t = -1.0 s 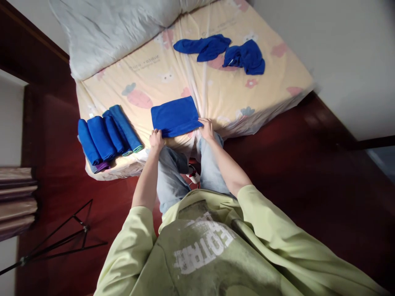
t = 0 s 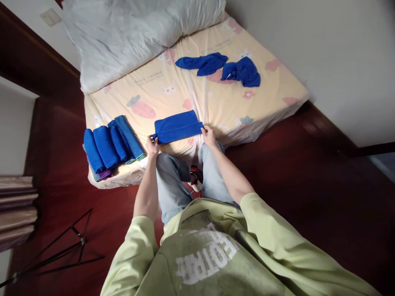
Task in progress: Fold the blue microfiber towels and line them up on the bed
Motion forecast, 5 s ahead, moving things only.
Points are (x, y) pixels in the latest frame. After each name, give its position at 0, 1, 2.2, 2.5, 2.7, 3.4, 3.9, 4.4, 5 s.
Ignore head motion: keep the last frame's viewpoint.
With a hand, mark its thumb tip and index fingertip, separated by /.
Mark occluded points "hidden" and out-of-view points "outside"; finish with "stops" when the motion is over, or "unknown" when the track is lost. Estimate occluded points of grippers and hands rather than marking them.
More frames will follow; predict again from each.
blue microfiber towel: (178, 127) (178, 128) (179, 129) (179, 133) (179, 134) (179, 135) (179, 135) (179, 134) (177, 129)
left hand: (156, 138)/(154, 136) (159, 141)/(159, 136) (158, 141)/(158, 137) (157, 141)/(156, 136) (157, 142)/(157, 138) (158, 144)/(158, 140) (167, 147)/(164, 139) (160, 149)/(163, 138) (157, 136)/(154, 134)
right hand: (201, 127)/(200, 129) (202, 130)/(201, 125) (201, 127)/(201, 125) (200, 127)/(202, 124) (200, 129)/(201, 126) (200, 131)/(200, 129) (196, 134)/(194, 130) (200, 139)/(195, 129) (195, 122)/(198, 121)

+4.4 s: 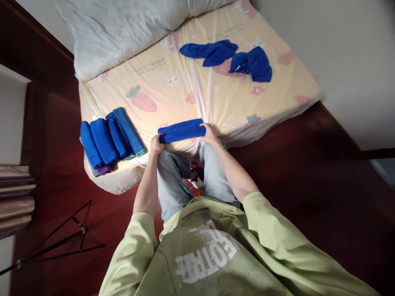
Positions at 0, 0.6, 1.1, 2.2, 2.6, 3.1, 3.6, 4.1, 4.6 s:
blue microfiber towel: (181, 131) (180, 125) (180, 123) (136, 133) (122, 136) stops
blue microfiber towel: (253, 64) (253, 64) (253, 64) (253, 64) (253, 64) (253, 64) (253, 64) (245, 62) (211, 133)
left hand: (161, 146)/(165, 135) (158, 132)/(155, 130) (158, 131)/(157, 130) (144, 160)/(146, 154) (156, 152)/(153, 146) (168, 162)/(163, 153) (182, 156)/(179, 144) (183, 155)/(181, 145) (179, 159)/(178, 150)
right hand: (204, 137)/(199, 126) (199, 118)/(201, 117) (198, 118)/(204, 119) (128, 110)/(132, 102) (140, 128)/(140, 121) (246, 121)/(251, 116) (244, 83)/(244, 75) (247, 77)/(244, 70) (219, 133)/(214, 135)

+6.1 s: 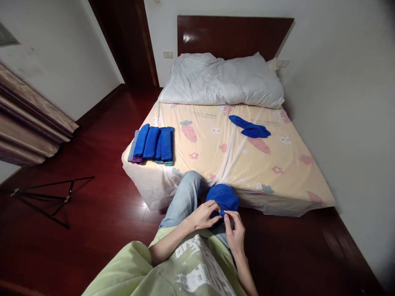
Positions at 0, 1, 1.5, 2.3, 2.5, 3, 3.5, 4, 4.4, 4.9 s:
blue microfiber towel: (222, 199) (223, 199) (201, 210) (180, 209) (188, 205) (204, 178) (225, 174) (228, 168) (237, 157) (226, 187)
left hand: (221, 217)/(221, 214) (223, 220)/(225, 219) (181, 205)/(185, 204) (133, 194)/(129, 192) (132, 195)/(132, 192) (134, 153)/(137, 151) (145, 149)/(152, 148) (156, 126)/(157, 126) (153, 127)/(156, 127) (158, 142)/(157, 142)
right hand: (227, 216)/(224, 214) (229, 215)/(226, 212) (232, 216)/(228, 207) (246, 211)/(243, 209) (264, 204)/(262, 204) (298, 184)/(294, 182) (350, 188)/(339, 181) (345, 173)/(340, 171) (356, 188)/(350, 186) (349, 194)/(347, 194)

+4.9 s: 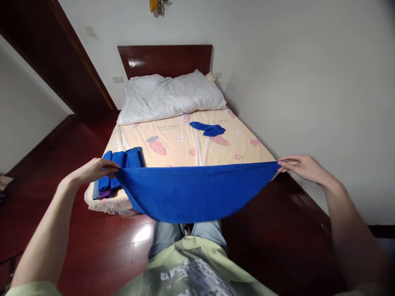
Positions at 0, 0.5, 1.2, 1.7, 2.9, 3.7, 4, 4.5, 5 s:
blue microfiber towel: (195, 192) (197, 143) (195, 161) (195, 163) (189, 164) (193, 164) stops
left hand: (119, 171)/(119, 170) (133, 131)/(137, 130) (153, 178)/(155, 179) (157, 182)/(156, 187) (167, 169)/(166, 163) (167, 170)/(166, 164) (167, 170)/(166, 165) (167, 170)/(166, 165) (175, 212)/(170, 199)
right hand: (277, 163)/(276, 163) (259, 129)/(259, 129) (239, 169)/(240, 169) (239, 173)/(237, 172) unknown

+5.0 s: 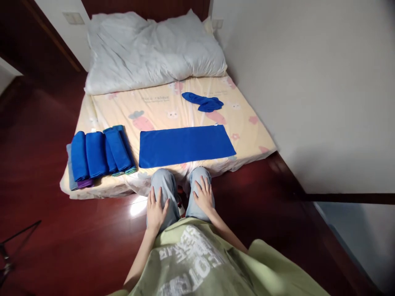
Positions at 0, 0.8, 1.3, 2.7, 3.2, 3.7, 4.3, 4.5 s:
left hand: (168, 200)/(161, 187) (169, 200)/(159, 184) (167, 202)/(159, 185) (181, 135)/(184, 136) (185, 130)/(183, 132) (186, 126)/(185, 129) stops
right hand: (195, 192)/(195, 181) (196, 192)/(196, 182) (195, 192)/(194, 183) (189, 162)/(188, 162) stops

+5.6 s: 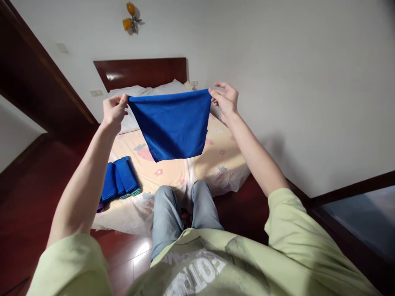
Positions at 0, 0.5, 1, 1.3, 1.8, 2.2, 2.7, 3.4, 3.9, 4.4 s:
blue microfiber towel: (173, 125) (172, 128) (182, 162) (178, 174) (164, 136) (168, 163) (169, 165) (169, 164) (170, 166) (170, 168)
left hand: (126, 94)/(129, 102) (122, 95)/(123, 108) (140, 148)/(133, 157) (144, 149)/(143, 155) (136, 137)/(137, 145) (156, 181)/(155, 186) unknown
right hand: (207, 86)/(210, 86) (210, 93)/(214, 91) (220, 140)/(223, 139) (202, 140)/(205, 139) (186, 132)/(190, 133) (183, 171)/(188, 173) (188, 174)/(190, 174) (189, 173)/(190, 174) (190, 174)/(190, 174) (182, 152)/(181, 152)

